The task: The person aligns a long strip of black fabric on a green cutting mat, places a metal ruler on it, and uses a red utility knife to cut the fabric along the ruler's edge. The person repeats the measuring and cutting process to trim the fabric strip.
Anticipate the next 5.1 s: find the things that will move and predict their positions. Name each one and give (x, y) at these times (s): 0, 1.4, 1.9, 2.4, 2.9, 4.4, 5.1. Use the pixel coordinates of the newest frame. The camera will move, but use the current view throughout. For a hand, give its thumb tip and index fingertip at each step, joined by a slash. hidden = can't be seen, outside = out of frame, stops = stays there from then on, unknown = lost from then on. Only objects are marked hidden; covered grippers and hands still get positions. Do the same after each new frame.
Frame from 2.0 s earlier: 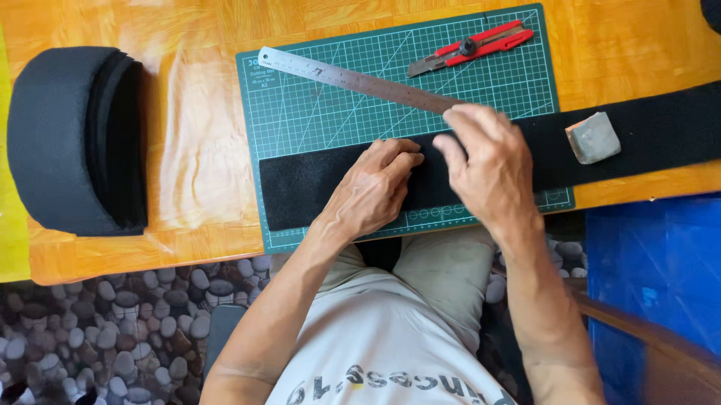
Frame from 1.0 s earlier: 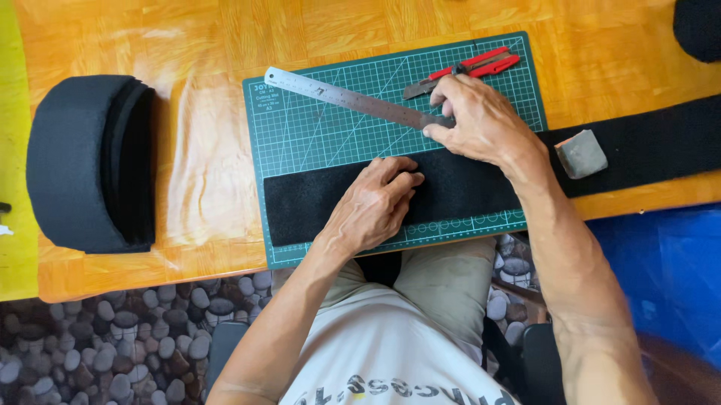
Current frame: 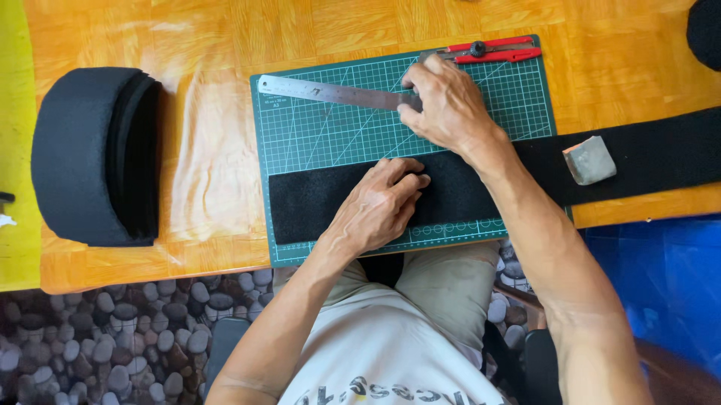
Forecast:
steel ruler: (358, 98) (420, 182) (427, 186) (431, 183) (431, 181) (435, 182) (438, 183)
left hand: (411, 192)/(424, 183) (422, 194)/(426, 178) (435, 206)/(429, 171) (437, 203)/(436, 168) stops
right hand: (403, 110)/(407, 85) (435, 242)/(434, 209) (430, 231)/(438, 194) (421, 254)/(436, 214) (421, 268)/(444, 227) (423, 273)/(448, 227) (433, 263)/(454, 221)

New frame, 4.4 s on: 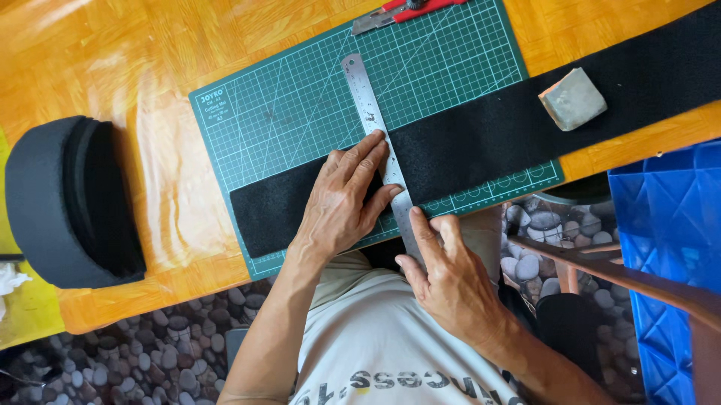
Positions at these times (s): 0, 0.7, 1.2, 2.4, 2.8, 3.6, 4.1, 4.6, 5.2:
left hand: (399, 187)/(386, 147) (396, 182)/(386, 146) (395, 183)/(387, 152) (400, 193)/(383, 137) (398, 194)/(380, 140) (398, 194)/(384, 145) (398, 194)/(385, 142) (400, 206)/(384, 139) (400, 206)/(385, 136)
right hand: (399, 260)/(415, 208) (403, 250)/(412, 204) (402, 247)/(409, 210) (403, 253)/(409, 210) (418, 262)/(431, 241) (419, 257)/(425, 241) stops

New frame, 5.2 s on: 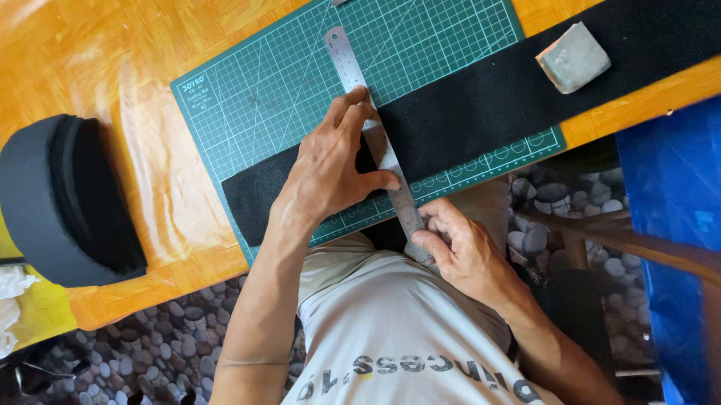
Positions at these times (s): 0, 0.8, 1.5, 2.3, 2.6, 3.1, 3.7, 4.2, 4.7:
right hand: (418, 235)/(420, 221) (419, 239)/(416, 220) (420, 236)/(419, 224) (419, 236)/(419, 225) (419, 236)/(418, 224) (419, 236)/(418, 224) (418, 241)/(418, 224) (418, 237)/(422, 235) (419, 237)/(424, 237)

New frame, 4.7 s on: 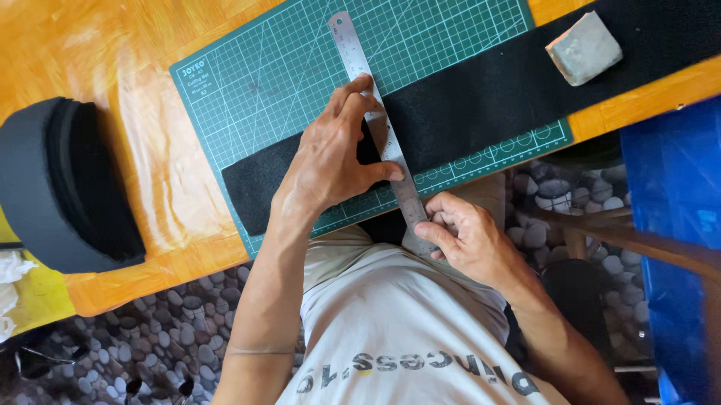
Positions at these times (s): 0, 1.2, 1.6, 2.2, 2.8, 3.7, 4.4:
red utility knife: hidden outside outside (677, 51) (667, 66) (613, 104) (490, 99)
right hand: (421, 228)/(426, 228) outside outside (642, 77)/(639, 27) (636, 96)/(636, 42) (619, 133)/(594, 83) (457, 130)/(489, 63)

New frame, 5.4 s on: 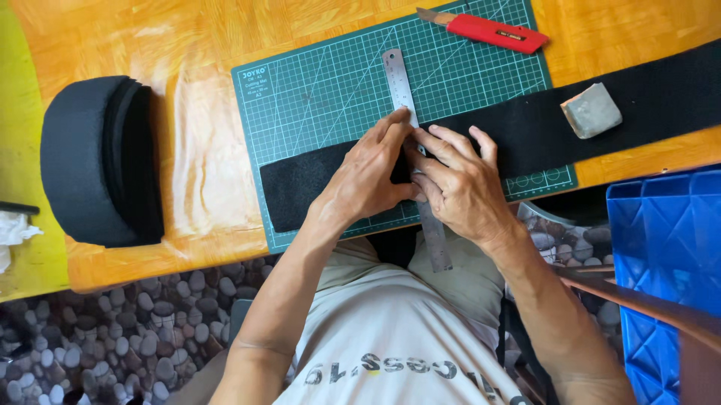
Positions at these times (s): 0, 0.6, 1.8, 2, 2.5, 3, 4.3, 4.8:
left hand: (418, 197)/(414, 129) (356, 204)/(334, 158) (347, 208)/(323, 161) (352, 223)/(320, 162) (354, 217)/(318, 154) (340, 202)/(319, 160) (269, 200)/(261, 190) (269, 207)/(263, 190)
right hand: (412, 175)/(411, 160) (394, 189)/(403, 156) (392, 196)/(400, 165) (393, 194)/(399, 163) (388, 192)/(397, 162) (382, 190)/(402, 134) (374, 194)/(383, 142) (374, 193)/(389, 146)

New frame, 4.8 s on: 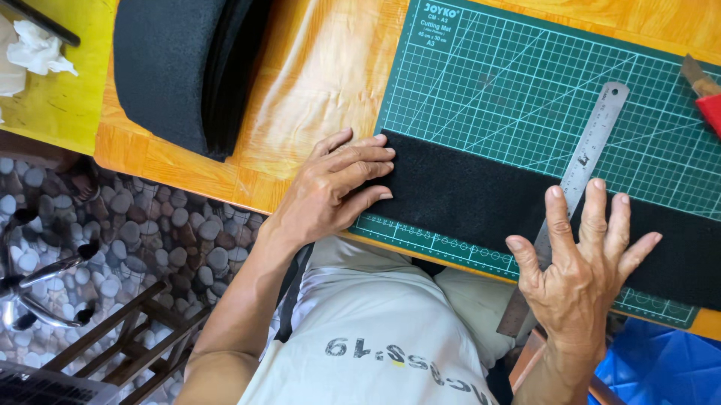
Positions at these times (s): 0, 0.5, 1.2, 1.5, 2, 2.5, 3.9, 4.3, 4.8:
right hand: (510, 237)/(550, 192) (510, 239)/(550, 193) (510, 241)/(551, 194) (480, 243)/(535, 167) (421, 221)/(450, 154) (421, 223)/(449, 157) (438, 223)/(443, 175) (492, 227)/(512, 185) (502, 231)/(525, 190)

